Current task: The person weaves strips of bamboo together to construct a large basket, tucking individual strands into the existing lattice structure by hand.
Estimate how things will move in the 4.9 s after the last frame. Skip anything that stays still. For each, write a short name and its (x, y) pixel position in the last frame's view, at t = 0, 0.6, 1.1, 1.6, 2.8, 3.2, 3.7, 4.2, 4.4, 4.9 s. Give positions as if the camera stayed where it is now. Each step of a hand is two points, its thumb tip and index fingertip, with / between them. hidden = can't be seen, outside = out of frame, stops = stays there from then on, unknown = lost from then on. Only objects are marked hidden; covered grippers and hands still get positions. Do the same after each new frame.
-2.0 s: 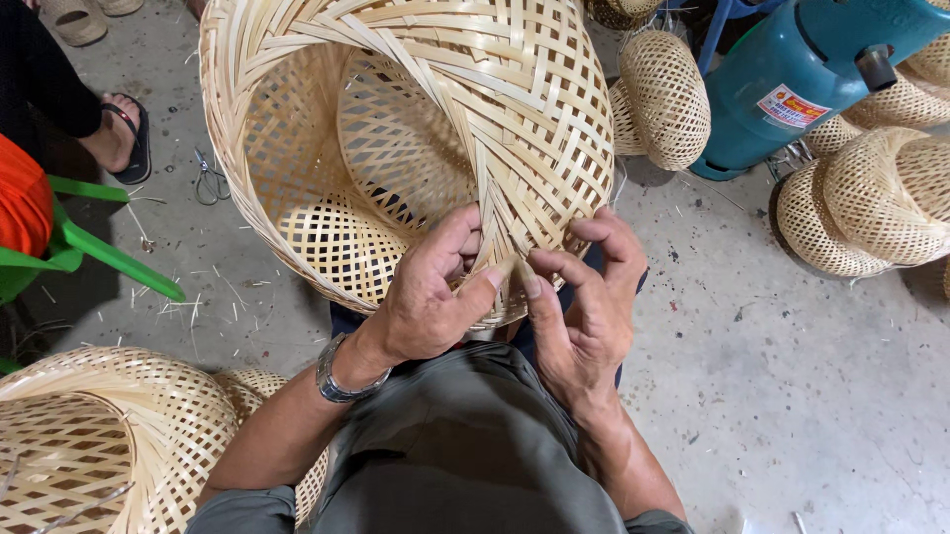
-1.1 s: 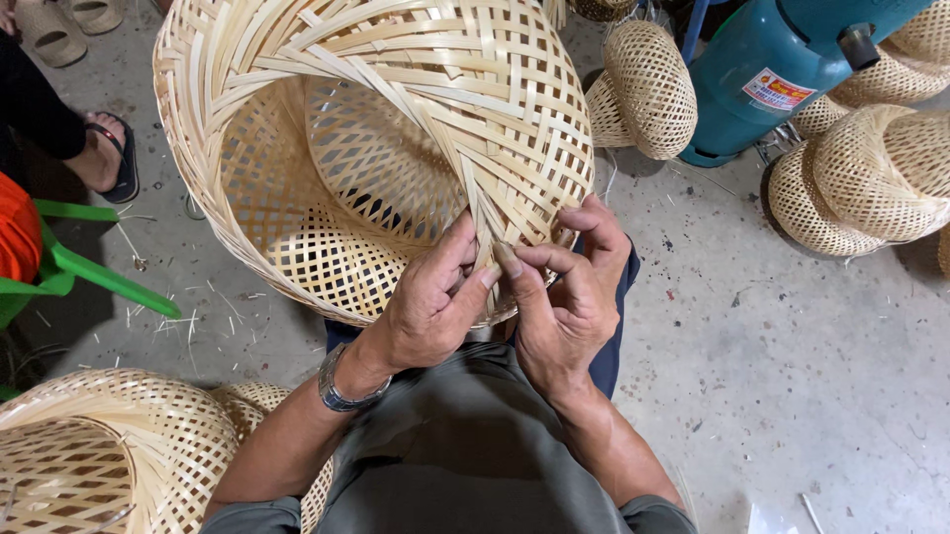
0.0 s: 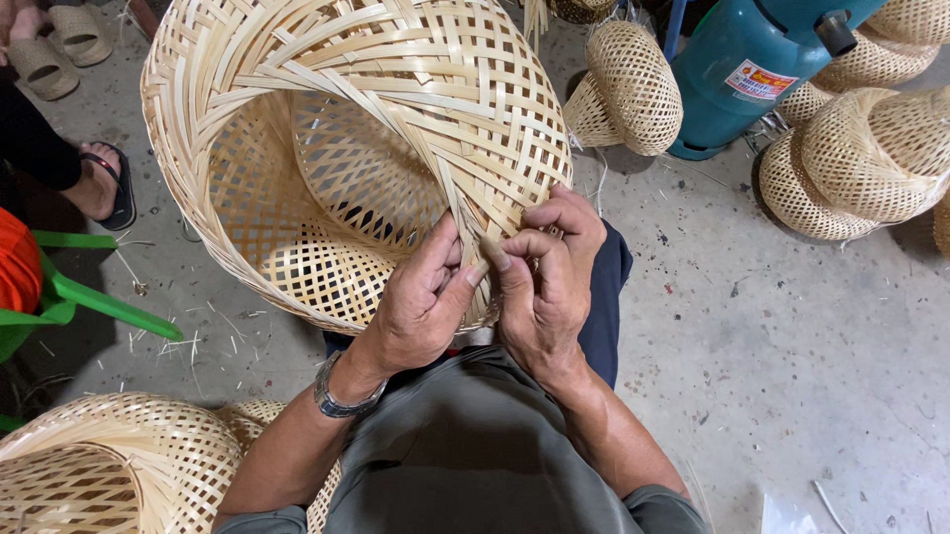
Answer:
large woven bamboo basket: (358, 141) (361, 153) (361, 156) (354, 153) (343, 178) (344, 177) (348, 182) (337, 196) (340, 192) (342, 190)
left hand: (475, 270)/(473, 201) (466, 271)/(479, 202) (476, 269)/(477, 197) (478, 271)/(447, 183) (428, 247)/(438, 159) (432, 252)/(442, 170) (428, 246)/(446, 189) (418, 252)/(436, 232) (418, 249)/(432, 237) (416, 273)/(446, 225)
right hand: (493, 249)/(507, 247) (489, 251)/(501, 234) (493, 266)/(474, 215) (492, 263)/(495, 208) (464, 269)/(466, 240) (465, 262)/(464, 230) (472, 300)/(457, 253) (448, 315)/(449, 267) (442, 334)/(437, 295) (454, 317)/(453, 271)

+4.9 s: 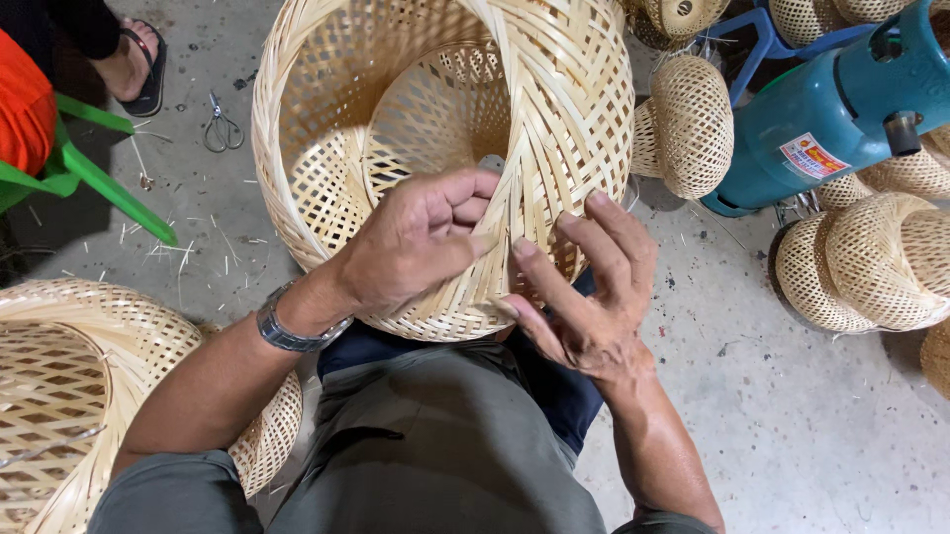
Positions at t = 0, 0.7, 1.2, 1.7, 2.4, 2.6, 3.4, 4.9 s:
left hand: (489, 243)/(531, 205) (525, 262)/(567, 200) (528, 262)/(566, 197) (529, 265)/(560, 200) (508, 248)/(539, 175) (520, 261)/(540, 171) (531, 233)/(540, 197) (513, 218)/(553, 174)
right hand: (501, 297)/(522, 251) (554, 254)/(579, 248) (557, 247)/(578, 251) (558, 242)/(574, 218) (542, 255)/(538, 210) (552, 264)/(536, 204) (557, 258)/(639, 165) (535, 283)/(558, 236)

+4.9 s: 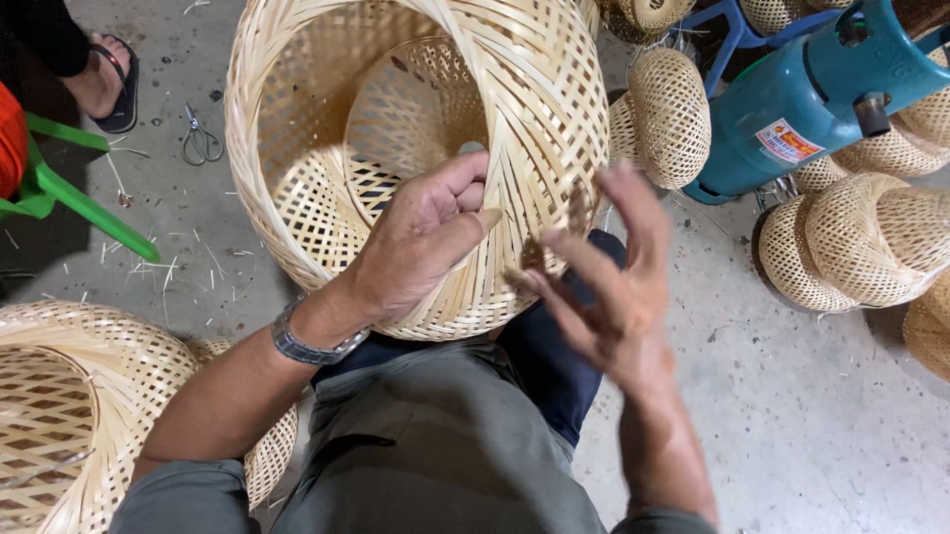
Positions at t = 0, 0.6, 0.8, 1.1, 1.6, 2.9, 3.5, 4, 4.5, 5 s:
left hand: (497, 214)/(535, 169) (514, 189)/(522, 174) (514, 189)/(524, 175) (513, 191)/(525, 176) (517, 188)/(522, 181) (516, 186)/(531, 206) (524, 196)/(534, 203) (512, 192)/(518, 213) (495, 192)/(502, 217) (487, 199)/(502, 214)
right hand: (522, 278)/(542, 230) (495, 284)/(528, 234) (502, 277)/(529, 237) (500, 281)/(532, 237) (489, 287)/(534, 232) (508, 271)/(531, 235) (512, 274)/(538, 229) (515, 272)/(531, 216) (549, 282)/(523, 230) (541, 283)/(503, 233)

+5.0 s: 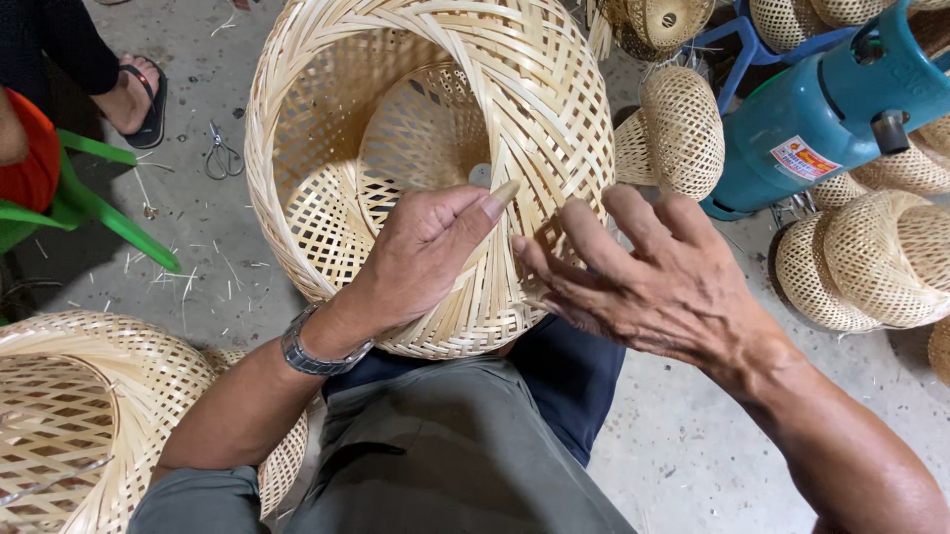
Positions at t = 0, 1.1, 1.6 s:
large woven bamboo basket: (429, 160) (428, 160) (424, 135)
left hand: (499, 205)/(513, 221) (505, 207)/(514, 215) (504, 177)/(498, 183)
right hand: (551, 289)/(515, 238) (535, 292)/(505, 239) (483, 338)/(515, 244)

